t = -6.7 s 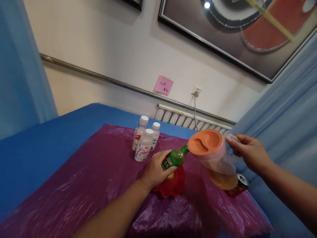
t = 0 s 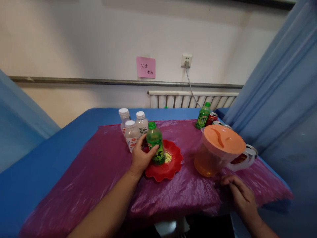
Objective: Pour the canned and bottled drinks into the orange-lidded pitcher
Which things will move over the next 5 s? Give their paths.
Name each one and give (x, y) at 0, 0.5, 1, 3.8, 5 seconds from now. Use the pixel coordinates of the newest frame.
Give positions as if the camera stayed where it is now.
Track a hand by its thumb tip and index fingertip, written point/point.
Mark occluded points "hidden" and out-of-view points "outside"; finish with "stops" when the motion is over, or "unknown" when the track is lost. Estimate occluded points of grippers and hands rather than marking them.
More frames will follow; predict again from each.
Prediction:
green plastic tea bottle: (156, 144) (150, 139) (147, 139) (207, 123) (207, 123)
clear bottle with peach-print label: (132, 137) (132, 137) (132, 137) (132, 137) (128, 142)
white bottle cap: (130, 124) (130, 124) (130, 124) (130, 124) (136, 128)
left hand: (157, 146)/(149, 134) (152, 141)/(142, 131) (148, 141)/(139, 129) (189, 138)/(190, 131) (136, 145)/(127, 133)

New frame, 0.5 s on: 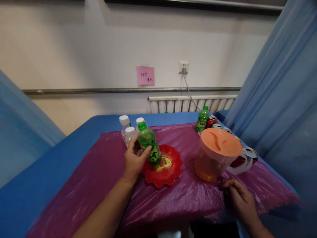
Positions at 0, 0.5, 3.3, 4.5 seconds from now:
green plastic tea bottle: (149, 144) (146, 144) (207, 126) (207, 126)
clear bottle with peach-print label: (131, 137) (131, 137) (131, 137) (128, 148)
white bottle cap: (130, 130) (130, 130) (130, 130) (135, 134)
left hand: (150, 147)/(141, 137) (147, 147)/(138, 135) (188, 142)/(188, 135) (136, 150)/(127, 139)

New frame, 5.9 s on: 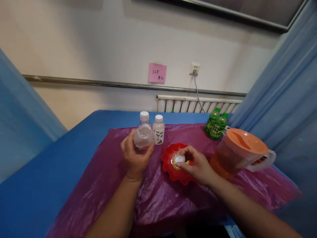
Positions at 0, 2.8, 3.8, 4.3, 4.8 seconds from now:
orange-lidded pitcher: (236, 154) (236, 154) (226, 139) stops
clear bottle with peach-print label: (143, 138) (179, 144) (182, 147) stops
white bottle cap: (179, 159) (151, 156) stops
left hand: (151, 143)/(134, 131) (183, 149)/(175, 134) (185, 154)/(180, 138) (187, 156)/(183, 138) (187, 155)/(182, 138)
right hand: (175, 162)/(179, 157) (255, 152)/(249, 154) (240, 120)/(241, 126) (234, 116)/(245, 124) (234, 115)/(247, 122)

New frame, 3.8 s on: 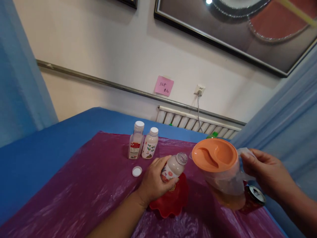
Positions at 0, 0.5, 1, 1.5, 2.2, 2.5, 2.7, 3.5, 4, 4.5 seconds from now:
right hand: (239, 155)/(240, 161) (234, 150)/(244, 161) (234, 149)/(247, 160) (233, 150)/(244, 159) (233, 150)/(244, 160) (233, 150)/(243, 159) (232, 149)/(244, 160) (231, 149)/(247, 160) (232, 149)/(244, 159) (231, 148)/(244, 159)

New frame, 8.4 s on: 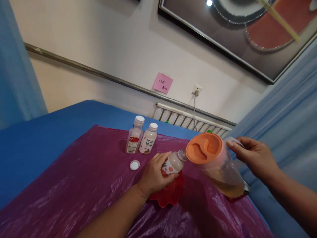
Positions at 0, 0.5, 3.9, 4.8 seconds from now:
clear bottle with peach-print label: (172, 163) (172, 164) (140, 149) (169, 170)
white bottle cap: (134, 165) (134, 165) hidden (187, 150)
left hand: (173, 173)/(173, 154) (174, 173)/(174, 154) (144, 156)/(128, 142) (171, 176)/(168, 155)
right hand: (225, 142)/(235, 153) (225, 143)/(234, 153) (145, 162)/(146, 156) (186, 154)/(184, 146)

